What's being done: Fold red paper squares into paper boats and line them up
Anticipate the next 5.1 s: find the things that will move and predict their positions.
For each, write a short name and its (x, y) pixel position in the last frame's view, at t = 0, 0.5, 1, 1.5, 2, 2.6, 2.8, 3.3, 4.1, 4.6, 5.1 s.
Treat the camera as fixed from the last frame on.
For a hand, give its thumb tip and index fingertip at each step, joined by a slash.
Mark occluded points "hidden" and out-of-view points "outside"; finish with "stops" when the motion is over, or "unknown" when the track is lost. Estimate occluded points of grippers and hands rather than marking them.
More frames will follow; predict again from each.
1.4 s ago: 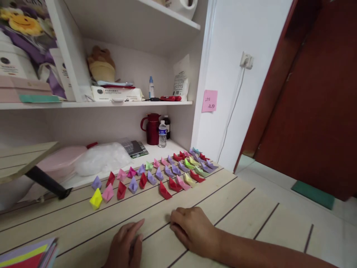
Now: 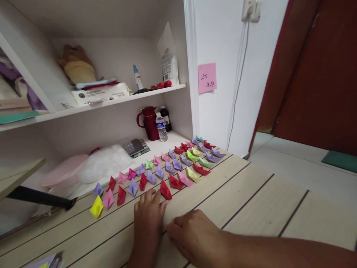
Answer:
left hand: (161, 201)/(161, 193) (161, 201)/(159, 193) (163, 200)/(160, 194) (163, 201)/(161, 194) (165, 226)/(164, 217) (156, 266)/(153, 246) (157, 262)/(153, 241) outside/(159, 262) (155, 267)/(159, 263) outside/(162, 260) (156, 267)/(162, 260)
right hand: (175, 243)/(176, 242) (176, 244)/(177, 243) (175, 240)/(177, 242) (175, 241)/(177, 243) (176, 242)/(175, 247) outside unknown

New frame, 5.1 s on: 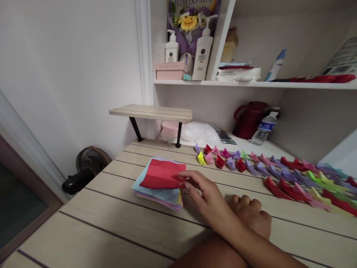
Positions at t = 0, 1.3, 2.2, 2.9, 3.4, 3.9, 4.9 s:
red paper square: (163, 174) (162, 181) (162, 179) (163, 181) (161, 181) (162, 173) (160, 174)
right hand: (188, 185)/(179, 177) (174, 213)/(168, 184) (177, 203)/(170, 186) (183, 181)/(178, 189) (176, 221)/(169, 181) (179, 190)/(172, 182) (179, 192)/(172, 187)

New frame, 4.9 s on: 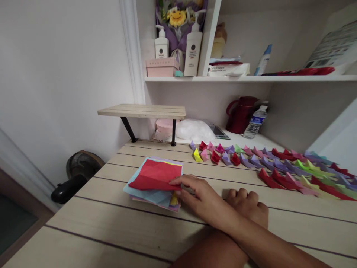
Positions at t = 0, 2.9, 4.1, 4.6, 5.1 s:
red paper square: (156, 176) (166, 194) (170, 150) (153, 166) (154, 173)
left hand: (264, 215)/(260, 214) (274, 224)/(267, 207) unknown
right hand: (177, 193)/(168, 188) (199, 190)/(187, 165) (185, 145)/(187, 144) (178, 154)/(179, 154) unknown

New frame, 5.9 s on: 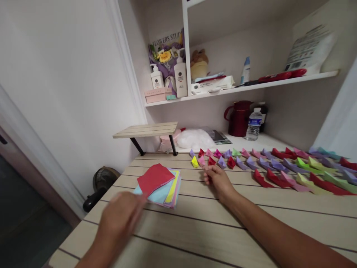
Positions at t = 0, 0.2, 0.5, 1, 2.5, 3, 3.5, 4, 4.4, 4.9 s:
red paper square: (156, 179) (156, 179) (161, 176) (157, 171) (152, 181) (157, 178) (170, 173) (170, 180) stops
left hand: (144, 203)/(150, 201) (132, 177)/(125, 164) (160, 186)/(161, 167) (153, 182)/(156, 175) (125, 193)/(139, 174) (144, 186)/(148, 183) (173, 181)/(165, 185) (173, 178)/(169, 184) (173, 192)/(174, 179) (178, 198)/(175, 179)

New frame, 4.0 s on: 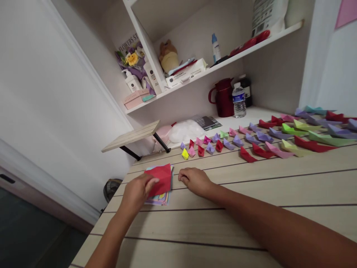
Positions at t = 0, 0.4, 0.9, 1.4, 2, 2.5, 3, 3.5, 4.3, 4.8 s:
red paper square: (159, 180) (159, 180) (160, 182) (160, 183) (160, 184) (160, 184) (161, 182) (159, 180) (198, 219) (252, 241)
left hand: (157, 179)/(157, 184) (163, 191)/(164, 178) (168, 196)/(164, 178) (167, 197)/(163, 178) (168, 200)/(163, 178) (166, 197)/(164, 180) (164, 192)/(164, 178) (162, 190)/(163, 179) (132, 205)/(135, 197) outside/(230, 226)
right hand: (184, 179)/(179, 182) (183, 185)/(177, 189) (181, 184)/(174, 187) (180, 184)/(171, 187) (179, 185)/(171, 190) (180, 185)/(171, 189) (179, 186)/(171, 188) (170, 192)/(160, 187) (260, 255)/(227, 248) outside/(291, 259)

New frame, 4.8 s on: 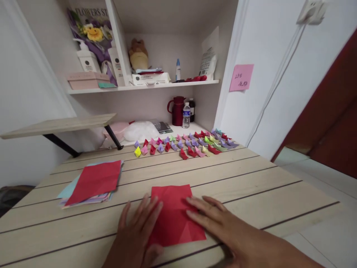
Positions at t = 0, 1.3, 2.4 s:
red paper square: (174, 214) (183, 216) (183, 232)
left hand: (162, 247)/(161, 206) (183, 240)/(180, 216) outside/(187, 240)
right hand: outside/(190, 213) (204, 222)/(188, 199) (194, 222)/(197, 220)

